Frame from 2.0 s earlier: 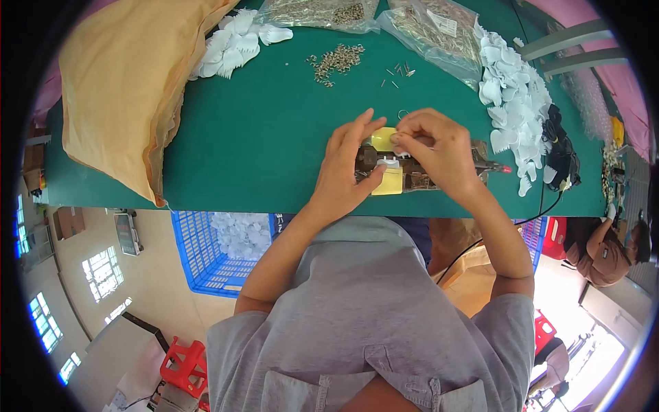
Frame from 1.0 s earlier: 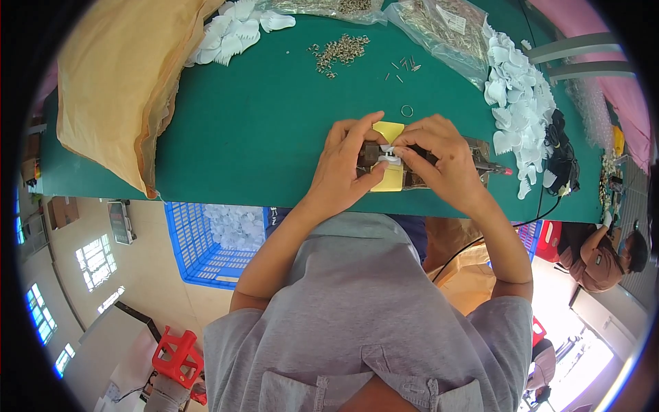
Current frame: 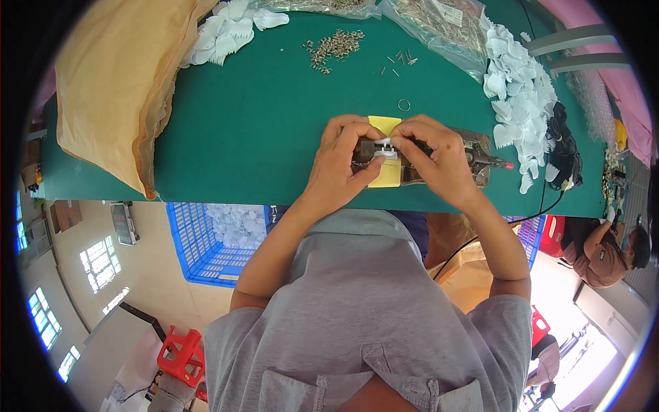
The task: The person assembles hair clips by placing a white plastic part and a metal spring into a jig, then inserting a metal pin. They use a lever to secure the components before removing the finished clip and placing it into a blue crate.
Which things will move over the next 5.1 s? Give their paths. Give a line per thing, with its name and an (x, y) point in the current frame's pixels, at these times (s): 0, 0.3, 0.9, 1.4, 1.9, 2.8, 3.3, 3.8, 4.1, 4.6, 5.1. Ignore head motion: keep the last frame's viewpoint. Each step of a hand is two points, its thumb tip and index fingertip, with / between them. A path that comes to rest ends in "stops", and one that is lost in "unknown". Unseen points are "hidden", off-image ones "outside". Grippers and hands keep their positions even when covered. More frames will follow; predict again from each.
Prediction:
small metal pin: hidden hidden (382, 72) (398, 137) (417, 138) hidden hidden hidden hidden hidden hidden
small metal spring: hidden hidden hidden hidden hidden hidden (350, 76) (374, 80) (368, 82) (393, 139) (391, 147)
right hand: (396, 143)/(395, 138) (397, 142)/(396, 136) (390, 72)/(387, 67) (404, 136)/(404, 125) (423, 145)/(422, 132) (346, 71)/(350, 67) (352, 82)/(357, 76) (378, 82)/(378, 80) (377, 80)/(367, 73) (397, 132)/(396, 130) (400, 148)/(397, 146)

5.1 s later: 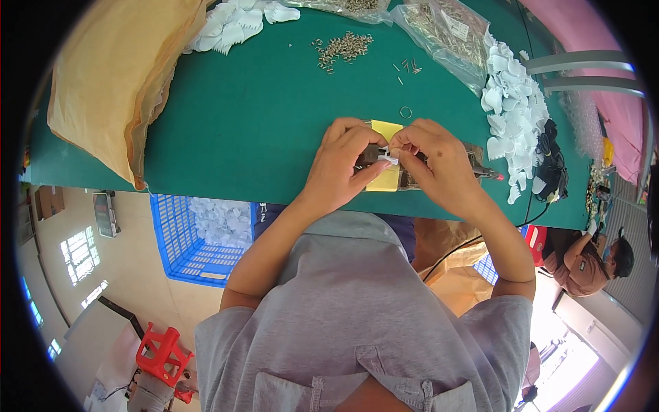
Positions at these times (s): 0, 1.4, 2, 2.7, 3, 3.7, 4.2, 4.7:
red-handled jig lever: (495, 175) (520, 180) (498, 175) stops
white plastic hair clip half: (388, 159) (382, 156) (276, 206) hidden hidden hidden hidden hidden
white plastic hair clip half: (386, 149) (383, 148) (273, 193) hidden hidden hidden hidden hidden
white plastic hair clip half: hidden hidden hidden (273, 14) (358, 128) (387, 165) (383, 159) (382, 157)
white plastic hair clip half: hidden hidden hidden hidden hidden (401, 132) (383, 148) (383, 147)
left hand: (384, 166)/(380, 145) (382, 158)/(379, 148) (284, 194)/(281, 172) (271, 19)/(269, 15) (339, 124)/(351, 99) (370, 169)/(384, 167) (367, 161)/(381, 118) (374, 163)/(382, 124)
right hand: (401, 153)/(398, 151) (533, 148)/(514, 157) (526, 158)/(520, 162) (507, 155)/(501, 155) (495, 110)/(497, 96) (413, 133)/(408, 120) (398, 159)/(398, 146) (408, 133)/(413, 129)

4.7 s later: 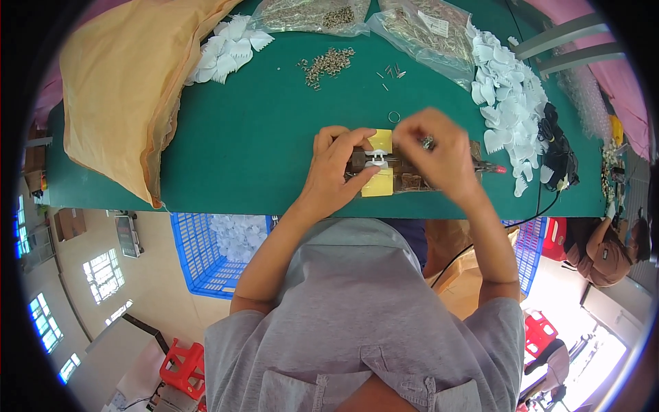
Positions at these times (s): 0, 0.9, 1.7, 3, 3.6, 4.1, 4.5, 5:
small metal spring: hidden hidden hidden (332, 85) (382, 86) (386, 121) (382, 157) (379, 157)
left hand: (370, 170)/(371, 132) (375, 169)/(385, 151) (375, 168)/(386, 148) (380, 171)/(390, 149) (378, 168)/(389, 150) (377, 168)/(378, 139) (377, 169)/(372, 132) (376, 168)/(370, 128)
right hand: (399, 137)/(402, 132) (404, 150)/(401, 144) (397, 164)/(398, 154) (338, 85)/(331, 80) (384, 90)/(380, 84) (389, 121)/(390, 119) (389, 157)/(389, 154) (386, 159)/(389, 149)

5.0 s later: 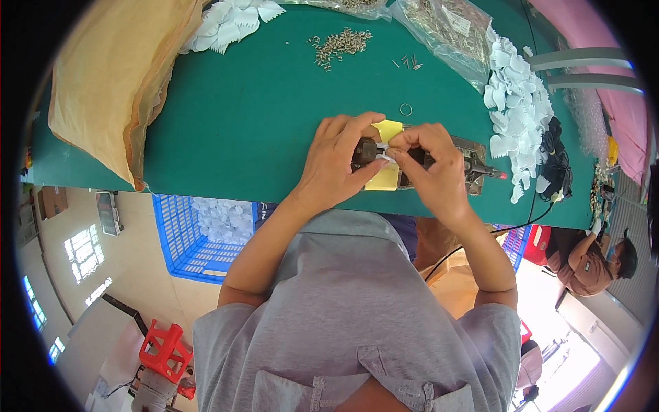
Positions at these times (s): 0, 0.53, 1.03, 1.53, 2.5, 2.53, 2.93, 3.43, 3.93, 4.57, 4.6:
white plastic hair clip half: (385, 158) (386, 157) (380, 155) (277, 229) hidden hidden hidden hidden hidden hidden hidden
white plastic hair clip half: (383, 146) (388, 147) (381, 147) (268, 216) hidden hidden hidden hidden hidden hidden hidden
white plastic hair clip half: hidden hidden hidden hidden (324, 108) (334, 119) (381, 180) (384, 169) (386, 159) stops
white plastic hair clip half: hidden hidden hidden hidden (503, 128) (506, 132) (417, 106) (406, 119) (406, 132) (415, 134) (417, 129)
left hand: (381, 161)/(382, 119) (391, 161)/(383, 147) (388, 161)/(377, 148) (281, 232)/(273, 204) (301, 107)/(305, 96) (321, 130)/(324, 117) (378, 188)/(383, 176) (377, 168)/(391, 161) (376, 163)/(383, 148) (375, 164)/(376, 130) (375, 164)/(376, 130)
right hand: (394, 153)/(399, 144) (508, 162)/(503, 153) (526, 143)/(503, 139) (531, 160)/(525, 163) (505, 128)/(508, 123) (506, 126)/(509, 121) (432, 115)/(432, 108) (408, 118)/(410, 107) (408, 128)/(406, 117) (407, 126)/(407, 111) (406, 127)/(408, 112)

